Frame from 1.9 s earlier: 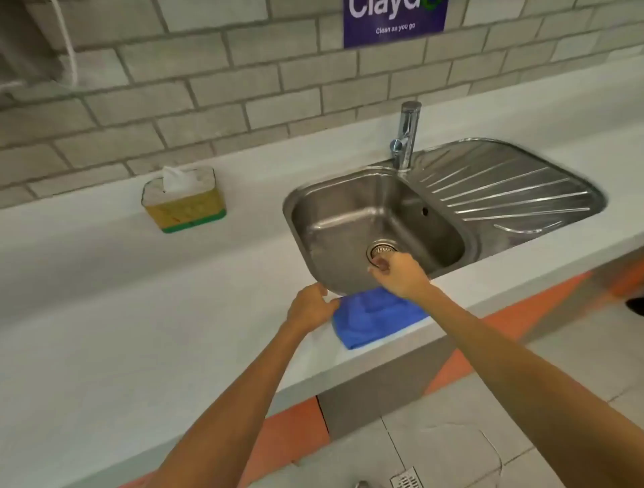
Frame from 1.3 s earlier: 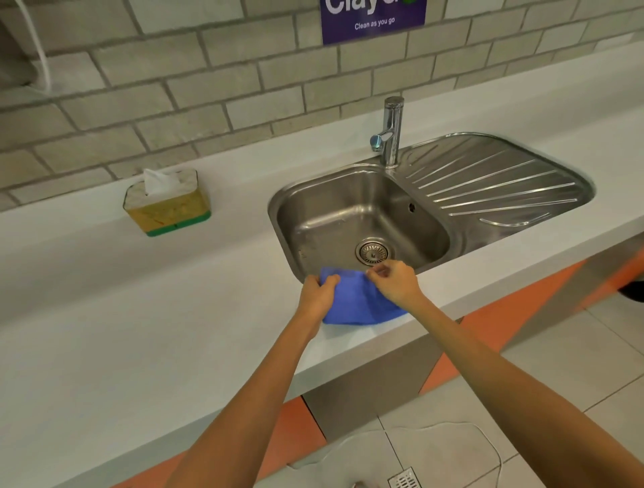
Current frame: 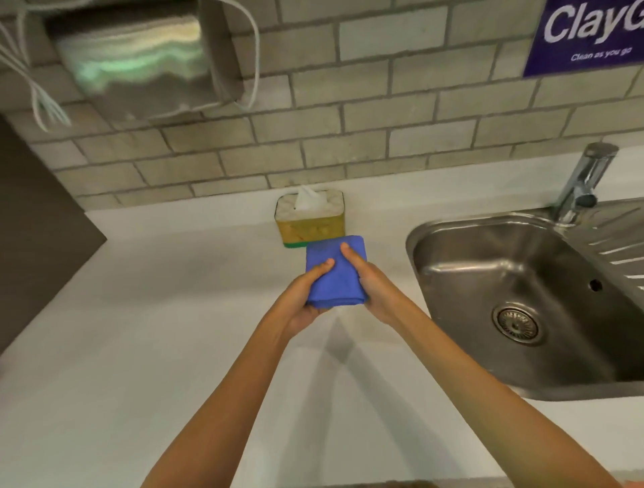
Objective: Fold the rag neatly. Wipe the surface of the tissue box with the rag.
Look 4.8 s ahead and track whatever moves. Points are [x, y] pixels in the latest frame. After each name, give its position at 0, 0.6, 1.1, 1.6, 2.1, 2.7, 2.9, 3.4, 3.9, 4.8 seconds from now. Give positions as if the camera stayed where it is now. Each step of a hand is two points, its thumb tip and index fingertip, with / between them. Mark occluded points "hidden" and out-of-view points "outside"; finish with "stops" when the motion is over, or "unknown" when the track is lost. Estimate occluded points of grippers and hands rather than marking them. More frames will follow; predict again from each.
blue rag: [336, 272] [252, 243] [268, 221] [264, 242] [262, 244] [268, 238] [273, 240] [277, 237] [278, 240] [287, 248]
yellow tissue box with green base: [310, 218] [310, 218] [313, 219] [318, 246] [318, 263] [317, 255] stops
left hand: [334, 262]/[344, 263] [250, 237]/[251, 244] [273, 219]/[274, 226] [271, 234]/[272, 248] [269, 236]/[268, 252] [280, 238]/[276, 234] [256, 229]/[267, 233] [290, 234]/[266, 223] [286, 248]/[272, 221] [309, 254]/[303, 231]
right hand: [337, 247]/[325, 259] [350, 209]/[355, 213] [335, 222]/[342, 211] [345, 237]/[356, 237] [344, 248]/[358, 246] [341, 233]/[346, 240] [340, 230]/[339, 238] stops

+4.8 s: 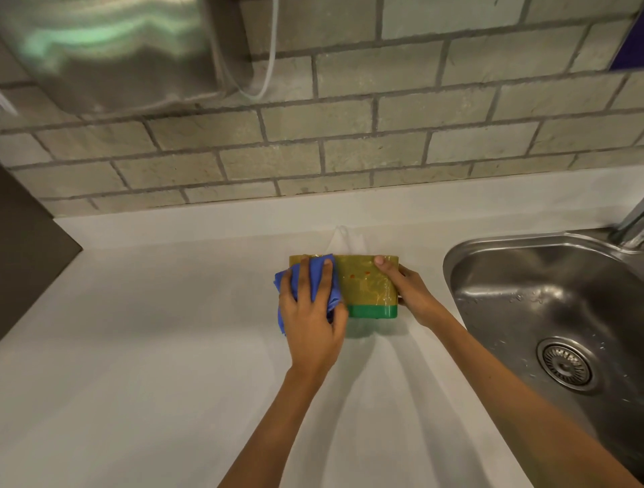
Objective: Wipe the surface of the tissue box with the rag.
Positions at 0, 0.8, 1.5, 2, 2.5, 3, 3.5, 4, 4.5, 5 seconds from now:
blue rag: [310, 289] [303, 285] [337, 291] [329, 286] [310, 301] [344, 300] [332, 279] [298, 271] [309, 292] [276, 306]
yellow tissue box with green base: [344, 286] [342, 285] [340, 284] [339, 285] [339, 282] [337, 279] [335, 279] [336, 280] [331, 270] [318, 280]
left hand: [338, 296]/[328, 263] [324, 287]/[316, 263] [364, 299]/[359, 266] [356, 291]/[351, 260] [338, 306]/[321, 275] [370, 307]/[361, 277] [358, 283]/[346, 259] [309, 274]/[293, 250] [312, 288]/[291, 273] [294, 299]/[269, 293]
right hand: [374, 258]/[371, 263] [373, 257]/[371, 262] [373, 255]/[368, 262] [369, 258]/[369, 261] [368, 257]/[368, 263] [375, 254]/[364, 273] [372, 253]/[367, 276] [366, 259]/[368, 275] [339, 270]/[360, 258] [311, 323]/[347, 289]

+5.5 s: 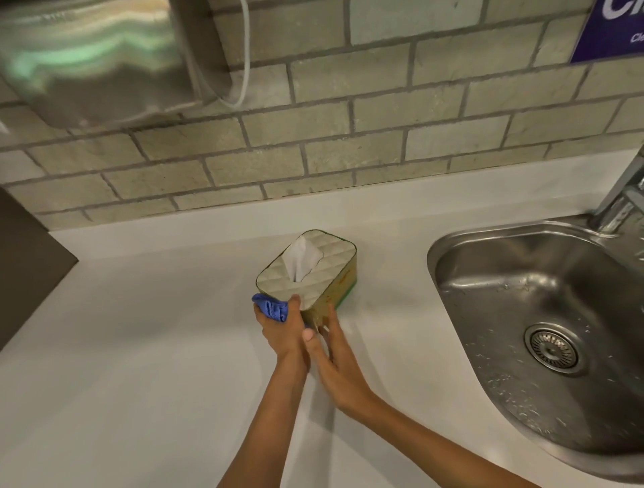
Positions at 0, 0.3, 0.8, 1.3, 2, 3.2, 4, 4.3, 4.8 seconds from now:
blue rag: [271, 308] [271, 302] [277, 314] [264, 309] [276, 268] [311, 278] [307, 272] [296, 284] [307, 288]
yellow tissue box with green base: [308, 277] [317, 278] [321, 279] [326, 304] [329, 284] [323, 280] [319, 277] stops
left hand: [297, 296]/[271, 297] [286, 286]/[270, 280] [290, 304]/[267, 282] [271, 274]/[271, 284] [297, 263]/[269, 245] [335, 287]/[329, 260] [329, 275]/[321, 251] [315, 287]/[309, 264] [325, 293]/[320, 270]
right hand: [304, 330]/[318, 299] [378, 278]/[393, 261] [366, 274]/[362, 266] [364, 285]/[371, 277] [358, 254]/[356, 265] [354, 254]/[347, 271] [351, 254]/[344, 273] [353, 254]/[346, 274] [350, 254]/[345, 281]

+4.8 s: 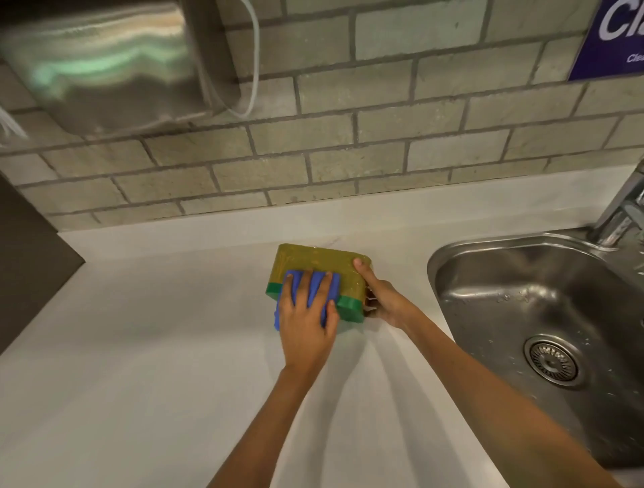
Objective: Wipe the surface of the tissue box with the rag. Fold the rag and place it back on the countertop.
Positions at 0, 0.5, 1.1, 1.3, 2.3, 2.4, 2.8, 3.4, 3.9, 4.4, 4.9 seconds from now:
blue rag: [308, 294] [310, 290] [309, 293] [293, 291] [305, 324] [308, 327] [324, 319] [383, 337] [476, 420] [563, 475] [554, 473]
yellow tissue box with green base: [320, 281] [322, 282] [320, 273] [318, 270] [310, 269] stops
left hand: [326, 299]/[322, 276] [318, 308]/[324, 280] [322, 299]/[311, 270] [289, 287]/[285, 272] [287, 301]/[309, 306] [289, 301]/[316, 311] [309, 299]/[336, 307] [332, 334]/[354, 338] [433, 419]/[433, 448] outside outside/[495, 457]
right hand: [351, 261]/[346, 288] [354, 262]/[350, 288] [328, 266]/[342, 264] [335, 270]/[348, 258] [316, 320]/[321, 303] [307, 330]/[313, 311] [326, 301]/[337, 308] [427, 295]/[437, 325] [575, 412]/[566, 417] outside outside

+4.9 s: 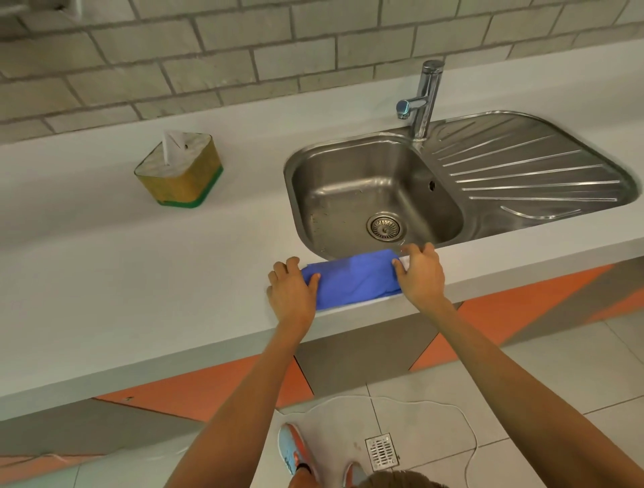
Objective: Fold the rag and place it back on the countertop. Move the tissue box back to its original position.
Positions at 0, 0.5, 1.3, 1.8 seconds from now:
yellow tissue box with green base: [180, 169] [180, 169] [182, 171] [194, 167]
left hand: [313, 270]/[294, 259] [248, 214]/[247, 221] [158, 185]/[168, 186] [138, 156]/[151, 163]
right hand: [396, 258]/[406, 250] [315, 210]/[320, 208] [210, 140]/[224, 151] [206, 131]/[217, 138]

